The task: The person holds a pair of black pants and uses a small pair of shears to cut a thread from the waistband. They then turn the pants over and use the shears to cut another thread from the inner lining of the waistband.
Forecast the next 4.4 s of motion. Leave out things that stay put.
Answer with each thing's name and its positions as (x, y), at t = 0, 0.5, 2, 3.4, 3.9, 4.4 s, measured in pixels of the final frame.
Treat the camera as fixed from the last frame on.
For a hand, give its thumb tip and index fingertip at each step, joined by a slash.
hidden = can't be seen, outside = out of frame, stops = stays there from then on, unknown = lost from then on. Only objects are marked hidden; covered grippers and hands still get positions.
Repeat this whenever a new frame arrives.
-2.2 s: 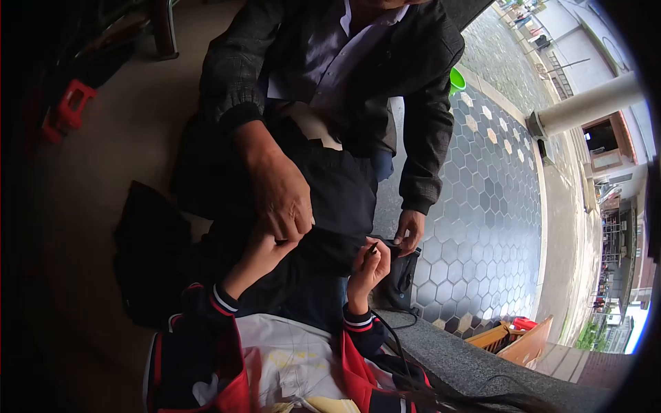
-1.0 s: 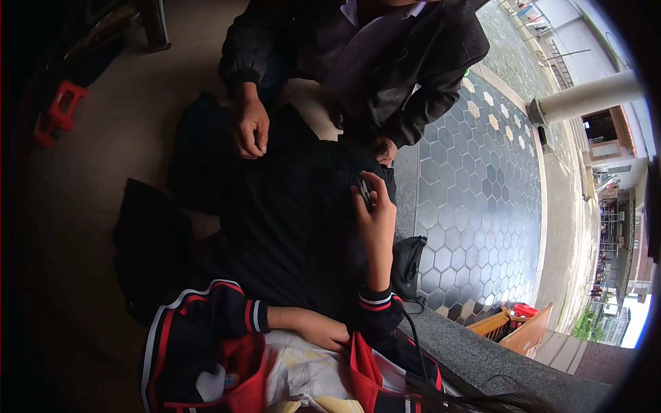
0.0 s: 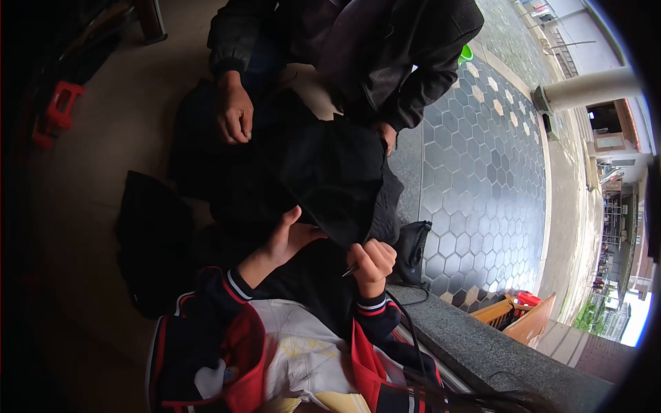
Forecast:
black pants: (315, 201) (322, 214) (297, 199) (317, 210) (328, 218) (334, 248)
small thread shears: (350, 271) (345, 307) hidden (389, 230) (434, 288) (452, 375)
left hand: (295, 205)/(331, 212) (270, 210)/(314, 203) (301, 207)/(311, 203) (283, 197)/(268, 179) (310, 281)/(307, 257) (277, 348)/(276, 321)
right hand: (356, 246)/(355, 247) (347, 272)/(350, 275) (320, 198)/(339, 206) (373, 228)/(389, 226) (414, 276)/(428, 283) (433, 363)/(432, 346)

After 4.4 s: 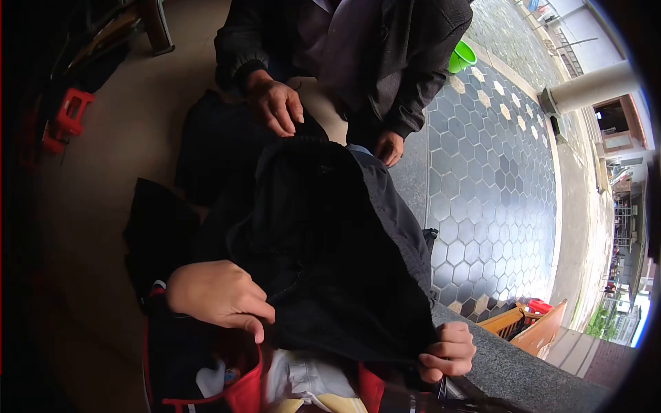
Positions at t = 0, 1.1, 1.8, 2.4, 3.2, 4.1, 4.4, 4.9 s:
black pants: (325, 253) (305, 260) (313, 254) (312, 253) (313, 254) (307, 255) (313, 246) (313, 245)
small thread shears: (442, 386) (386, 225) (401, 226) (397, 226) stops
left hand: (261, 347)/(265, 321) (305, 204)/(313, 203) (304, 177)/(313, 171) (307, 173)/(310, 175) (309, 194)/(315, 183) (322, 191)/(323, 171) (275, 143)/(284, 138) (269, 135)/(236, 105)
right hand: (422, 373)/(423, 354) (382, 225)/(388, 218) (388, 216)/(398, 222) (385, 216)/(396, 222) (384, 215)/(394, 220) (381, 214)/(389, 219) stops

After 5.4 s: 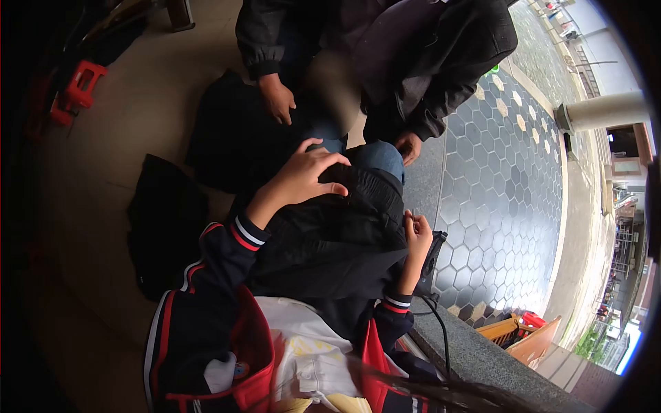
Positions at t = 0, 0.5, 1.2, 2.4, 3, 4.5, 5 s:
small thread shears: (415, 224) (440, 225) (357, 186) (361, 192) (401, 191) (384, 199) (431, 192)
left hand: (343, 194)/(344, 166) (332, 193)/(345, 167) (331, 192)/(341, 163) (327, 209)/(343, 176) (333, 210)/(349, 178) (357, 187)/(354, 182) (273, 122)/(266, 111)
right hand: (406, 213)/(410, 223) (435, 210)/(442, 216) (351, 189)/(351, 173) (356, 197)/(358, 182) (383, 184)/(386, 181) (364, 199)/(373, 194) (421, 186)/(425, 179)

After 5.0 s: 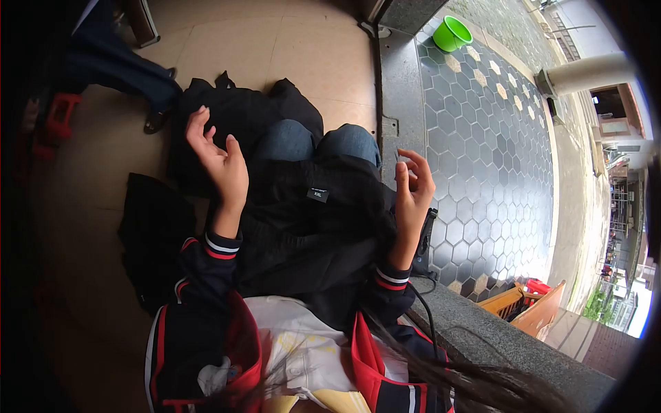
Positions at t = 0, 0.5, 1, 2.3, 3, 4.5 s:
black pants: (315, 240) (314, 239) (314, 240) (313, 242) (313, 242) (297, 240)
small thread shears: (406, 168) (380, 176) (355, 180) (352, 173) (355, 172) (357, 173)
left hand: (229, 120)/(221, 111) (314, 181)/(312, 138) (314, 197)/(315, 155) (308, 169)/(306, 166) (308, 173)/(307, 167) (303, 169)/(298, 157)
right hand: (394, 163)/(398, 155) (367, 168)/(375, 165) (332, 190)/(347, 162) (338, 176)/(347, 163) (342, 174)/(348, 164) (344, 166)/(348, 162)

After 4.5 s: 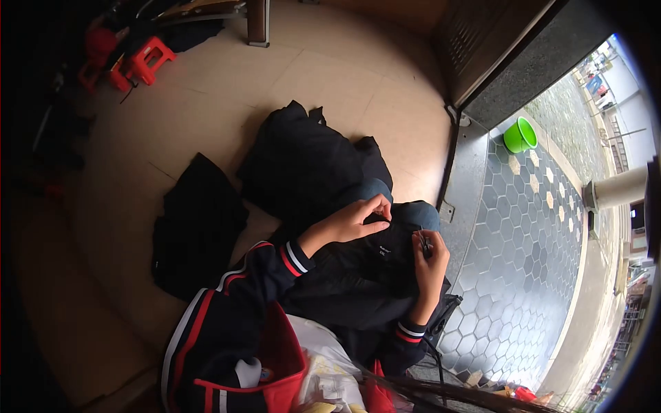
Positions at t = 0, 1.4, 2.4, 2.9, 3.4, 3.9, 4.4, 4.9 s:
black pants: (356, 281) (366, 283) (355, 279) (354, 273) (364, 280) (366, 295) (379, 296) (364, 286)
small thread shears: (424, 245) (409, 256) (405, 247) (413, 239) (414, 237) (423, 242) (473, 270) (406, 247)
left hand: (387, 226)/(386, 216) (364, 235)/(368, 236) (376, 238)/(374, 235) (384, 234)/(384, 226) (386, 232)/(383, 226) (390, 242)/(384, 234) (390, 240)/(393, 233) (385, 237)/(389, 224)
right hand: (417, 236)/(420, 234) (393, 260)/(410, 249) (394, 249)/(407, 243) (409, 236)/(415, 237) (412, 238)/(417, 237) (423, 244)/(426, 244) (463, 258)/(466, 258) (390, 248)/(399, 238)

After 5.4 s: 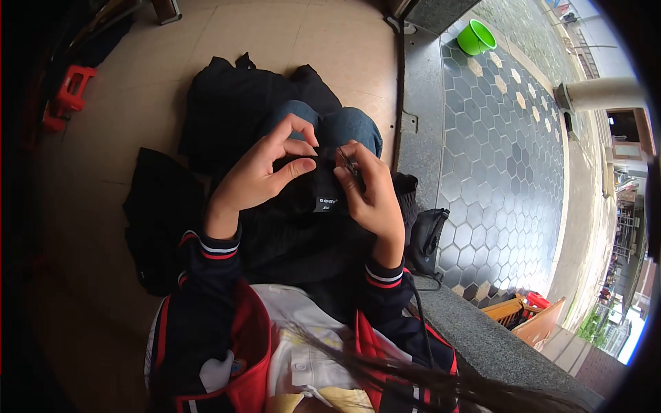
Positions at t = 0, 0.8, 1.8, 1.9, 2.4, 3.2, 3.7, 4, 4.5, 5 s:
black pants: (308, 235) (313, 237) (313, 238) (313, 239) (313, 237) (311, 236) (309, 234) (299, 230) (279, 219) (241, 220)
small thread shears: (351, 168) (354, 176) (363, 173) (356, 174) (352, 173) (356, 170) (410, 169) (397, 178) (394, 176) hidden
left hand: (316, 164)/(309, 143) (314, 162)/(308, 143) (319, 168)/(314, 146) (320, 165)/(316, 147) (319, 163)/(319, 152) (318, 163)/(317, 151) (302, 178)/(309, 160) (266, 166)/(273, 156) (228, 161)/(227, 158) (211, 240)/(196, 221)
right hand: (336, 170)/(340, 161) (331, 178)/(338, 163) (347, 184)/(368, 164) (344, 187)/(366, 166) (341, 183)/(357, 164) (346, 175)/(359, 161) (390, 161)/(403, 151) (381, 176)/(394, 176) (361, 186)/(389, 174) (300, 116)/(345, 121)

